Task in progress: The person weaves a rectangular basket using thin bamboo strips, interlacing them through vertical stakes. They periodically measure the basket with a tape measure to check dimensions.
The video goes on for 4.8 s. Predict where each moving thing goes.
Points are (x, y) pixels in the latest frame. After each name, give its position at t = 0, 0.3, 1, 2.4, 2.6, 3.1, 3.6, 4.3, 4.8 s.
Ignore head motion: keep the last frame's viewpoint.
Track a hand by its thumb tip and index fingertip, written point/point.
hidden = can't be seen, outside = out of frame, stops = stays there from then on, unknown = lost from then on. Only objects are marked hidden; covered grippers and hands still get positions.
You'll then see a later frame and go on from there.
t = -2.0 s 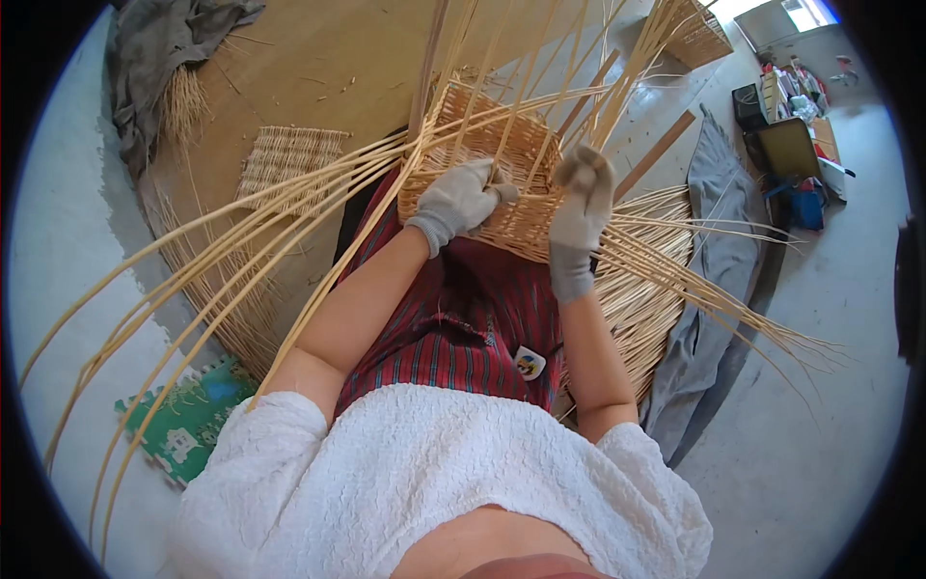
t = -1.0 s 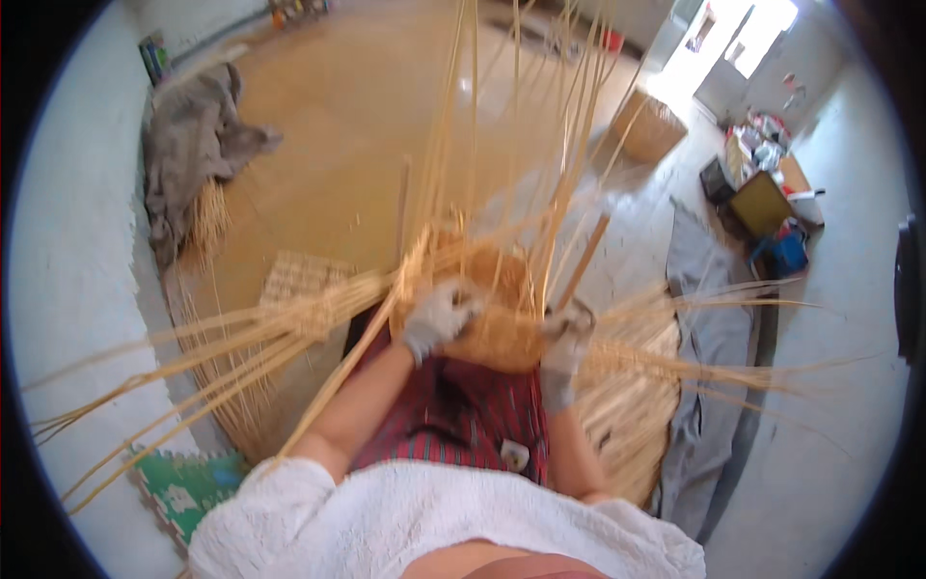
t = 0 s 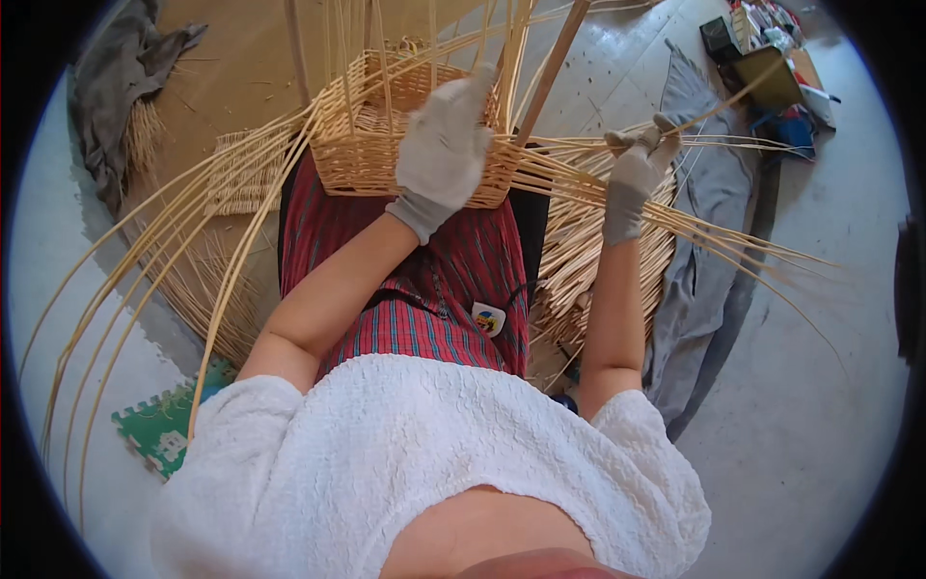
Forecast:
partly woven rectangular basket: (409, 133) (407, 134) (416, 124) (426, 129) (426, 136) (430, 133) (412, 124) stops
left hand: (506, 146)/(491, 81) (506, 172)/(529, 115) (569, 85)/(559, 58) (332, 172)/(316, 135) (341, 179)/(325, 149) (339, 178)/(324, 161) (384, 140)/(380, 125) (387, 115)/(378, 121) (410, 108)/(375, 120)
right hand: (654, 118)/(664, 108) (604, 160)/(614, 130) (505, 120)/(527, 121) (351, 41)/(373, 18) (353, 21)/(337, 42) (345, 39)/(337, 45) (471, 130)/(475, 121) (414, 119)/(438, 70) (491, 133)/(474, 122)

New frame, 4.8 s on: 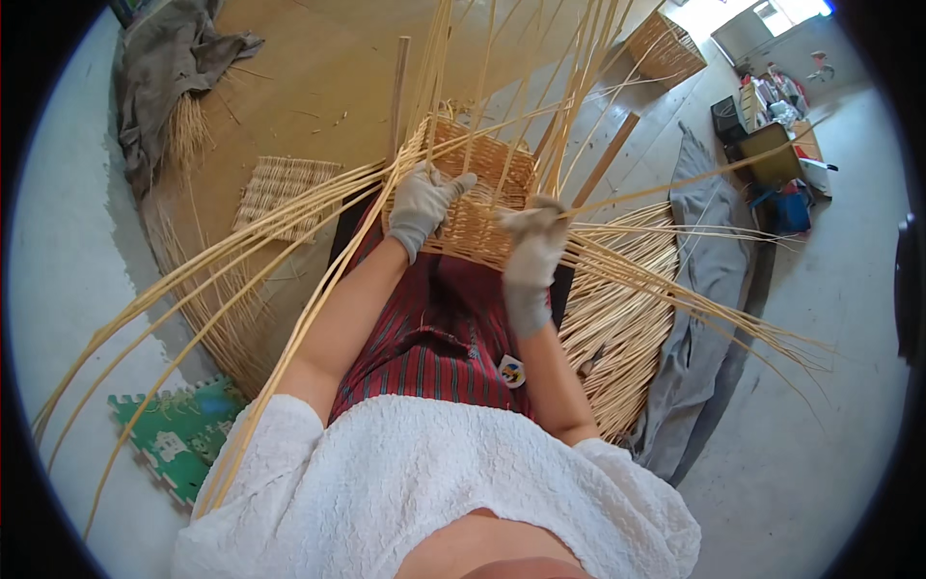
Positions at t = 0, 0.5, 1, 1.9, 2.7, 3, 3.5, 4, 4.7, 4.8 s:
left hand: (473, 176)/(440, 180) (522, 192)/(508, 204) (456, 202)/(451, 199) (352, 215)/(338, 187) (422, 167)/(405, 146) (471, 194)/(466, 182) (494, 200)/(491, 159) (517, 233)/(537, 196) unknown
right hand: (545, 212)/(530, 199) (572, 150)/(589, 117) (538, 223)/(555, 190) (533, 196)/(522, 193) (540, 204)/(536, 192) (550, 214)/(548, 206) (577, 221)/(590, 209) (656, 212)/(709, 167) (562, 209)/(609, 165) (480, 206)/(523, 149)

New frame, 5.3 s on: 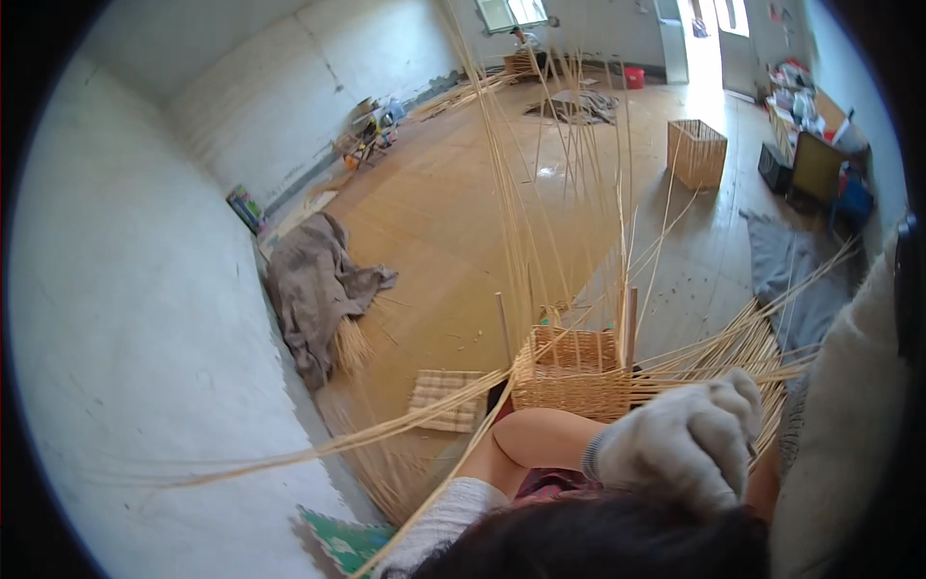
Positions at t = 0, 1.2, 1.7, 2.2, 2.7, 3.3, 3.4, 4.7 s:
partly woven rectangular basket: (572, 373) (572, 373) (581, 373) (596, 375) (594, 379) (578, 375) stops
left hand: (690, 521)/(705, 515) (655, 478)/(675, 473) (522, 401)/(519, 383) (531, 392)/(531, 374) (534, 402)/(529, 377) (557, 380)/(552, 357) (558, 378)/(554, 361) (602, 376)/(598, 377)
right hand: (594, 392)/(612, 364) (830, 358)/(861, 333) (560, 373)/(566, 353) (546, 330)/(571, 314) (558, 337)/(551, 328) (610, 371)/(614, 363) (607, 372)/(611, 363) (636, 383)/(644, 361)

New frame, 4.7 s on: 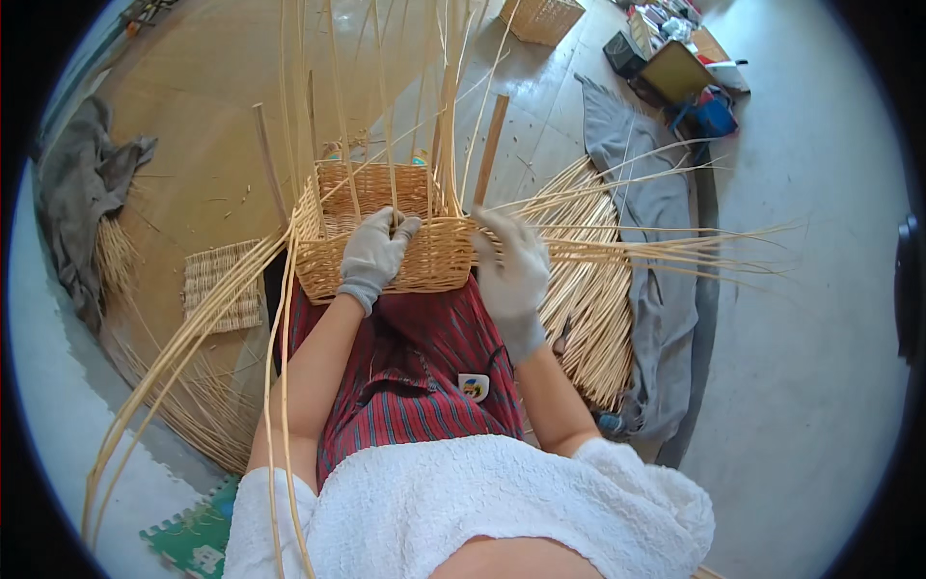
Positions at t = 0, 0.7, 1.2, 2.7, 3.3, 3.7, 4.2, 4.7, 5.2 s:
left hand: (415, 226)/(408, 228) (288, 298)/(282, 273) (265, 299)/(250, 270) (379, 216)/(370, 224) (431, 248)/(448, 204) (483, 246)/(474, 188) (486, 147)/(473, 107) (309, 268)/(290, 251) (262, 280)/(272, 267)
right hand: (474, 235)/(487, 203) (291, 427)/(280, 403) (439, 217)/(428, 224) (441, 151)/(443, 125) (546, 164)/(563, 148) (439, 261)/(431, 239) (465, 207)/(478, 207) (346, 308)/(326, 295) (332, 280)/(309, 274)

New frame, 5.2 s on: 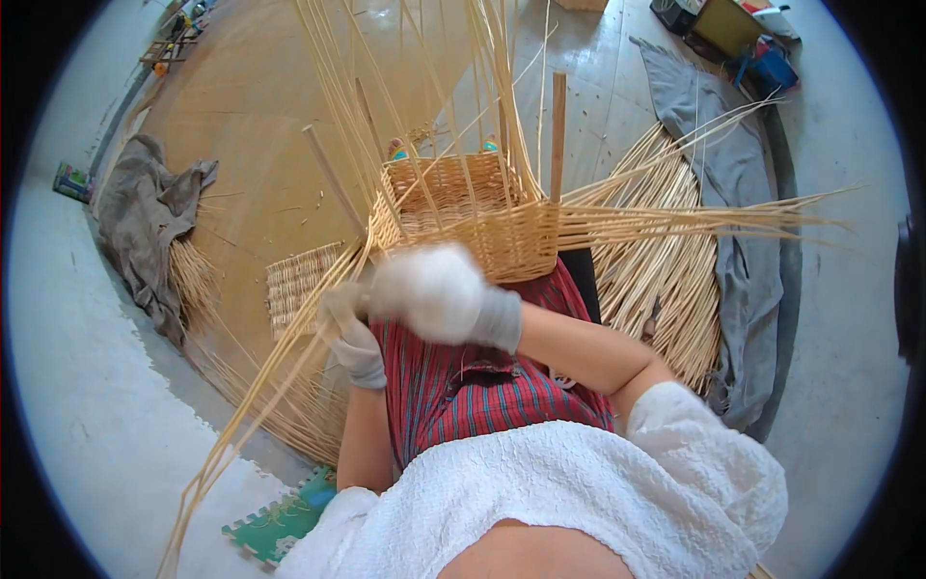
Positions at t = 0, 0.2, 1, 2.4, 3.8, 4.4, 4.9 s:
partly woven rectangular basket: (463, 220) (455, 225) (460, 225) (446, 229) (457, 227) (470, 227) (470, 221)
left hand: (347, 290)/(356, 276) (400, 279)/(389, 252) (411, 266)/(413, 221) (477, 201)/(475, 216) (336, 228)/(357, 211) (404, 215)/(390, 221) (426, 250)/(409, 236)
right hand: (418, 287)/(393, 283) (515, 191)/(514, 181) (532, 219)/(529, 213) (503, 162)/(486, 120) (459, 260)/(457, 278) (376, 144)/(369, 113) (548, 216)/(550, 208)

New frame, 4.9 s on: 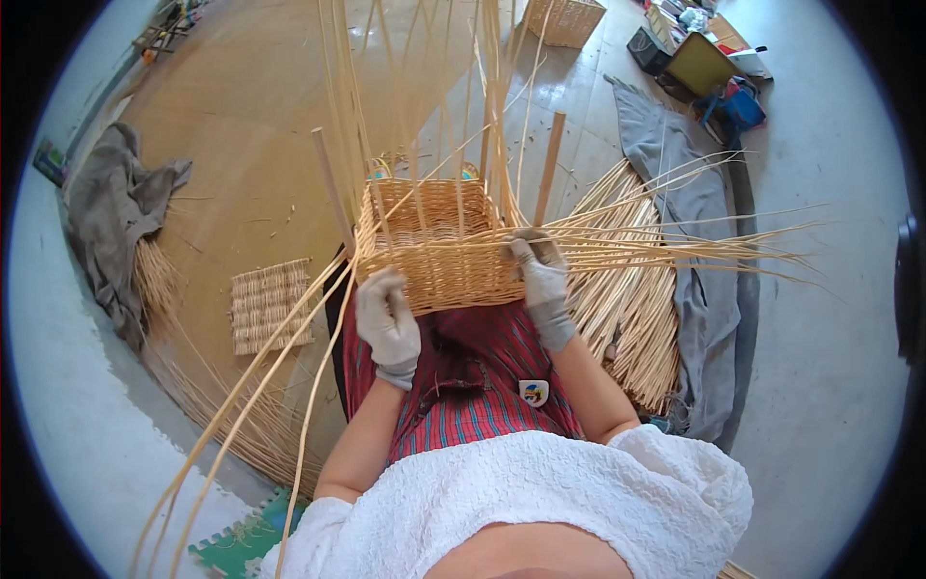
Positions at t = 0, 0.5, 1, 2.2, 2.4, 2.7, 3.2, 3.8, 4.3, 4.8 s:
left hand: (397, 273)/(381, 259) (430, 234)/(408, 220) (483, 265)/(499, 224) (372, 295)/(343, 268) (372, 294)/(344, 272) (386, 255)/(376, 235) (407, 233)/(388, 245) (465, 218)/(460, 230) (441, 245)/(437, 242) (354, 301)/(342, 284)
right hand: (514, 242)/(517, 234) (502, 207)/(505, 186) (546, 212)/(553, 181) (354, 204)/(348, 213) (411, 224)/(398, 241) (475, 241)/(467, 239) (508, 230)/(501, 223) (504, 184)/(503, 159) (506, 259)/(514, 219) (340, 366)/(337, 349)

